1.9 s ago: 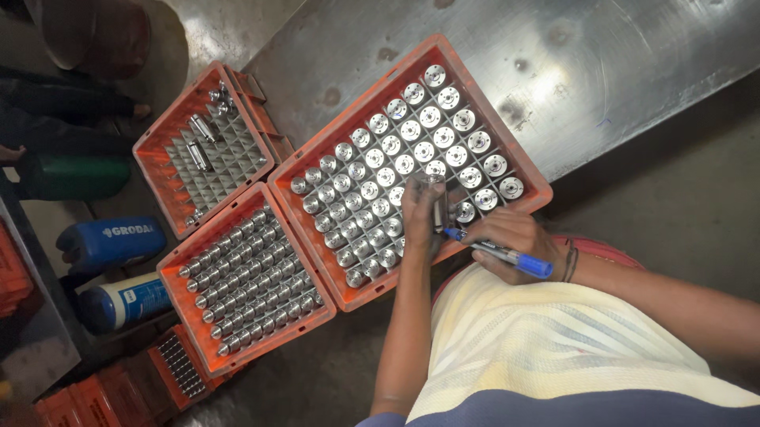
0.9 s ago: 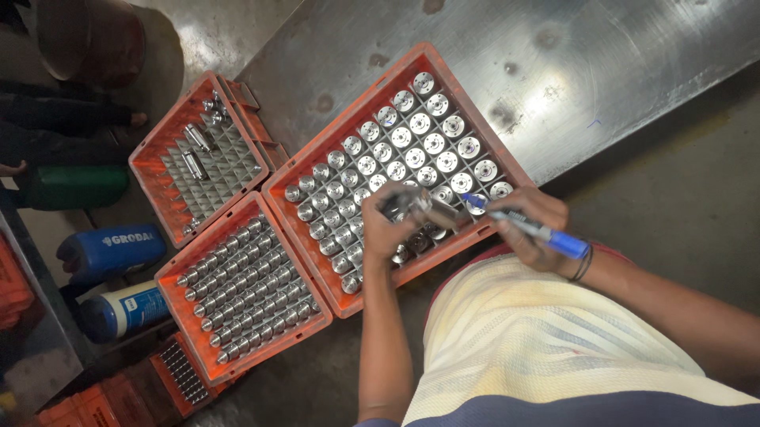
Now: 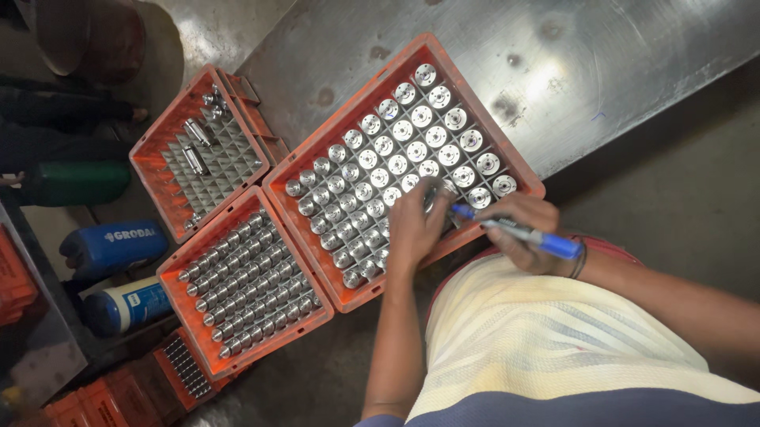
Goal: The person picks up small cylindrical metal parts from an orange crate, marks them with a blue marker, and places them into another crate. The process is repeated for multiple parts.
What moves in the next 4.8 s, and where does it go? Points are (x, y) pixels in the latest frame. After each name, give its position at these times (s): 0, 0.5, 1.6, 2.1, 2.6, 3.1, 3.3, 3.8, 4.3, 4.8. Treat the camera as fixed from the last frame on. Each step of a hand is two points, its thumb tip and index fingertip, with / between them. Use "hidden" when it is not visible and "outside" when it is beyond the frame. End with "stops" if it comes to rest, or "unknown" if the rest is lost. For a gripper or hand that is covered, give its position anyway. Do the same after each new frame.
blue marker: (517, 231) (522, 217) (489, 245) (504, 232) (502, 226) (503, 228) (472, 251) (480, 242) (488, 228) (465, 266)
cylindrical metal part: (437, 198) (458, 207) hidden hidden hidden hidden hidden hidden hidden hidden
cylindrical metal part: hidden hidden hidden hidden hidden (399, 238) (408, 216) (410, 228) (420, 236) (420, 236)
left hand: (443, 195)/(440, 190) (455, 220)/(427, 230) (414, 191)/(416, 186) (407, 214)/(418, 212) (405, 220)/(404, 221) (405, 227)/(388, 221) (390, 202)/(399, 190) (407, 201)/(405, 193) (391, 231)/(384, 232) (358, 213)/(382, 206)
right hand: (490, 228)/(483, 219) (495, 214)/(489, 202) (467, 244)/(460, 234) (479, 229)/(473, 220) (477, 225)/(471, 217) (474, 229)/(467, 219) (452, 253)/(444, 241) (456, 252)/(448, 243) (464, 229)/(457, 219) (446, 262)/(438, 251)

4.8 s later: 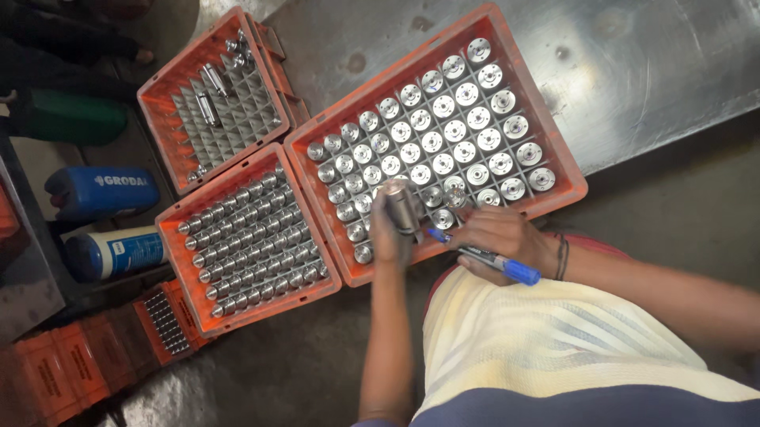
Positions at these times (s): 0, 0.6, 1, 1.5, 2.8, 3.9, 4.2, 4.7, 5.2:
blue marker: (483, 256) (484, 240) (495, 231) (493, 230) (460, 258) (470, 238) (448, 266) (451, 264) (461, 238)
cylindrical metal part: (400, 208) (417, 214) (414, 223) (424, 226) hidden hidden hidden hidden hidden
cylindrical metal part: hidden hidden hidden (384, 233) (390, 234) (401, 235) hidden hidden hidden
cylindrical metal part: hidden hidden hidden hidden hidden (356, 242) (388, 224) (381, 238) (360, 250)
left hand: (376, 188)/(401, 184) (404, 196)/(410, 183) (388, 220)/(390, 213) (413, 240)/(386, 231) (385, 214)/(393, 209) (333, 250)/(338, 220) (363, 212)/(379, 198) (368, 219)/(380, 207) (371, 255)/(360, 252)
right hand: (464, 249)/(458, 237) (461, 243)/(455, 232) (471, 230)/(463, 219) (469, 229)/(463, 217) (439, 260)/(432, 251) (444, 237)/(437, 224) (428, 262)/(415, 249) (431, 267)/(419, 255) (437, 240)/(429, 228)

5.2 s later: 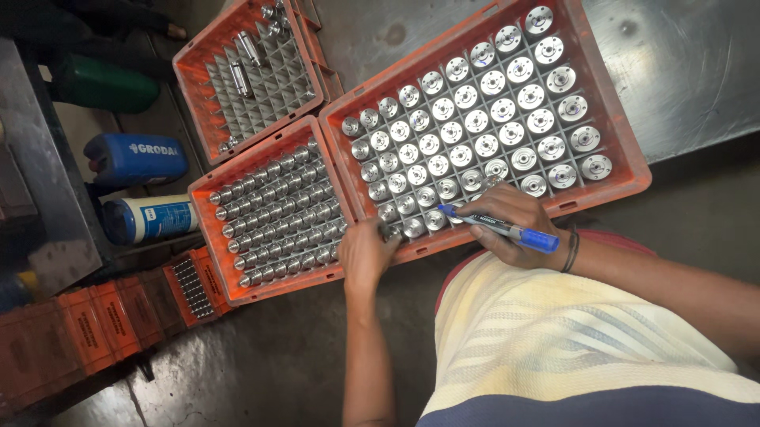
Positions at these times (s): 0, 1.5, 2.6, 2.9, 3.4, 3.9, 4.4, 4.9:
blue marker: (499, 227) (491, 234) (487, 243) (481, 247) (489, 226) (476, 248) (492, 235) (503, 219)
cylindrical metal part: hidden (388, 236) (416, 206) (413, 207) hidden hidden hidden hidden
cylindrical metal part: hidden hidden hidden hidden (384, 192) (403, 198) (423, 204) hidden
left hand: (398, 237)/(387, 233) (392, 247)/(379, 230) (393, 187)/(411, 180) (397, 193)/(408, 184) (402, 193)/(375, 174) (379, 181)/(401, 172) (418, 188)/(419, 175) (413, 190)/(395, 175)
right hand: (472, 227)/(465, 214) (466, 237)/(457, 222) (459, 251)/(448, 235) (460, 247)/(447, 231) (465, 229)/(456, 213) (458, 245)/(446, 230) (465, 240)/(457, 228) (478, 218)/(470, 203)

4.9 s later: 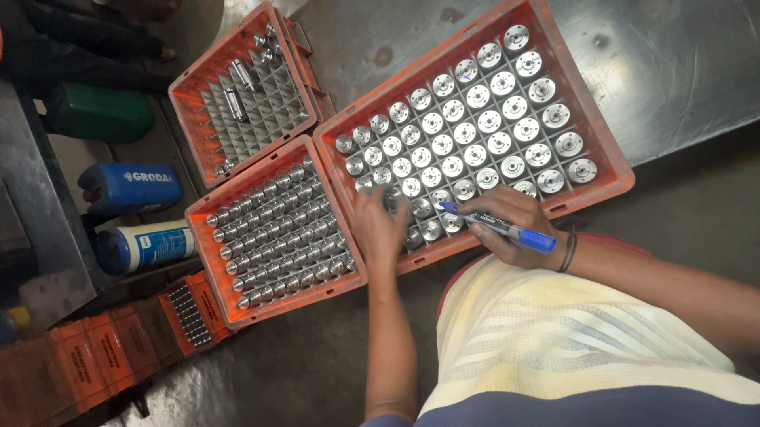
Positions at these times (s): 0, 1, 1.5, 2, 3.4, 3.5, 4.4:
blue marker: (498, 225) (497, 238) (509, 221) (496, 245) (527, 225) (512, 234) (541, 212)
cylindrical metal part: (393, 198) (429, 206) hidden hidden hidden hidden hidden
cylindrical metal part: hidden hidden (409, 191) (427, 187) hidden hidden hidden
cylindrical metal part: hidden hidden hidden hidden (427, 168) (441, 178) (439, 175)
left hand: (408, 203)/(389, 189) (423, 188)/(428, 177) (422, 192)/(408, 180) (405, 169)/(428, 160) (417, 169)/(422, 151) (424, 160)/(445, 152) (452, 182)/(430, 160)
right hand: (472, 226)/(464, 211) (472, 242)/(462, 230) (483, 220)/(476, 203) (478, 240)/(470, 226) (504, 219)/(496, 203) (494, 227)/(487, 212) (516, 208)/(510, 191)

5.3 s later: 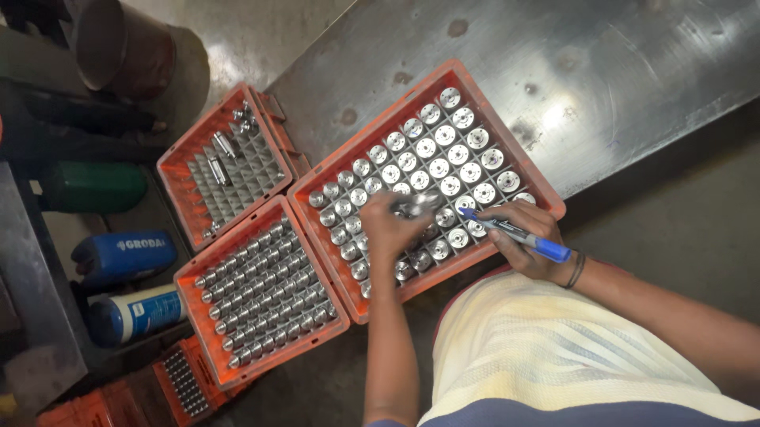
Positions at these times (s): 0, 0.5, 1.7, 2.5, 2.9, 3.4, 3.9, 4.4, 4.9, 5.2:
blue marker: (514, 234) (495, 264) (527, 236) (512, 256) (530, 237) (532, 234) (521, 232) (520, 224) (519, 215) (517, 213)
cylindrical metal part: (417, 204) (439, 216) hidden hidden hidden hidden hidden hidden hidden hidden
cylindrical metal part: (450, 186) (450, 186) (431, 191) (451, 211) (443, 193) (450, 186) hidden hidden hidden hidden
cylindrical metal part: (438, 167) (438, 167) (438, 167) (438, 167) (438, 167) (416, 177) (453, 207) (435, 175) (443, 176) hidden
left hand: (424, 205)/(409, 195) (416, 197)/(435, 197) (437, 189)/(419, 178) (436, 191)/(447, 190) (453, 192)/(433, 179) (411, 180)/(401, 160) (435, 182)/(450, 178) (447, 181)/(425, 169) (461, 183)/(438, 163) (441, 159)/(407, 151)
right hand: (490, 231)/(483, 216) (474, 263)/(466, 249) (500, 235)/(493, 221) (491, 251)/(484, 236) (504, 234)/(497, 220) (504, 234)/(499, 220) (494, 238)/(485, 225) (495, 223)/(488, 209) (495, 214)/(488, 200) (493, 211)/(486, 198)

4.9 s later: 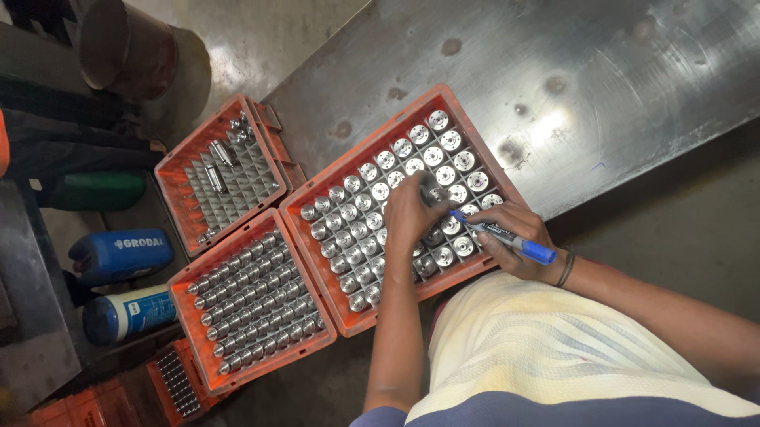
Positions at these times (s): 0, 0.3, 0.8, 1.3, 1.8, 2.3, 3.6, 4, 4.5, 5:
blue marker: (503, 236) (502, 234) (497, 249) (489, 248) (491, 230) (492, 216) (487, 220) (490, 208) (459, 238) (466, 237)
cylindrical metal part: (414, 167) (414, 167) (393, 184) (430, 213) (410, 173) (404, 167) stops
cylindrical metal part: (385, 159) (385, 159) (385, 159) (385, 159) (385, 159) hidden (387, 166) (373, 169) (416, 200) (411, 202)
left hand: (450, 199)/(428, 179) (431, 176)/(399, 166) (371, 175)/(388, 161) (425, 186)/(429, 183) (426, 181)/(403, 163) (402, 150)/(381, 144) (405, 172)/(377, 156) (381, 164)/(363, 157) (398, 176)/(420, 172) (395, 179)/(411, 174)
right hand: (480, 234)/(474, 220) (478, 231)/(472, 218) (473, 244)/(467, 231) (469, 246)/(462, 233) (470, 230)/(464, 215) (468, 213)/(461, 199) (463, 220)/(457, 208) (467, 207)/(461, 195) (438, 232)/(425, 219) (442, 235)/(432, 222)

